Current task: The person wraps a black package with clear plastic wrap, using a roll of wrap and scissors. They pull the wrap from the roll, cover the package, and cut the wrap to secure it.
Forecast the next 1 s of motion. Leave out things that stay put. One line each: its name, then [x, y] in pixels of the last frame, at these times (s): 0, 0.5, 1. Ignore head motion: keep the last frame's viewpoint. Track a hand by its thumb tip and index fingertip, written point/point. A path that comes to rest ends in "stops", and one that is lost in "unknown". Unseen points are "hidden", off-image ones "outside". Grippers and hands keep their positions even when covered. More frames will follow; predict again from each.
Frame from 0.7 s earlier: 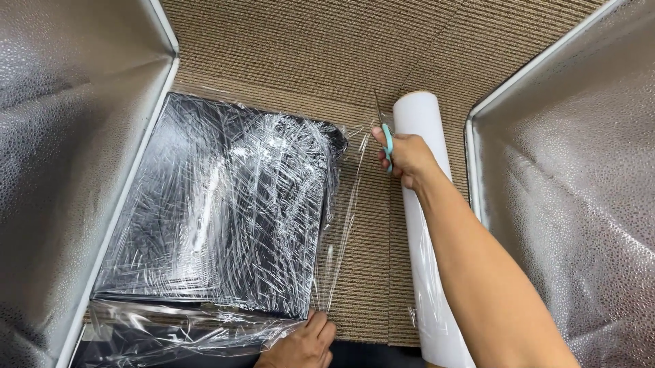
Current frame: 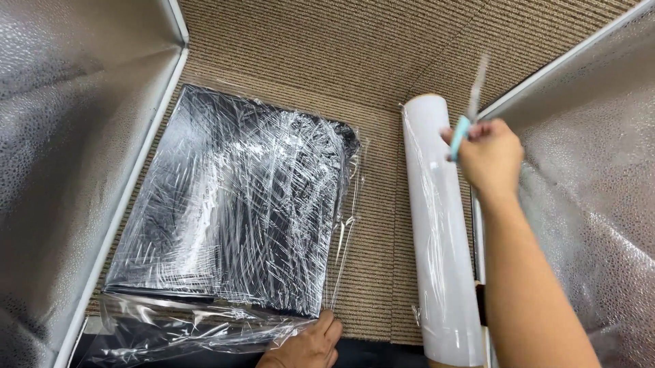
scissors with teal handles: [469, 112] [464, 198] [466, 207]
left hand: [341, 358]/[326, 359] [334, 340]/[333, 336] [333, 348]/[330, 338]
right hand: [440, 135]/[469, 142] [485, 219]/[480, 219] [355, 174]/[365, 176]

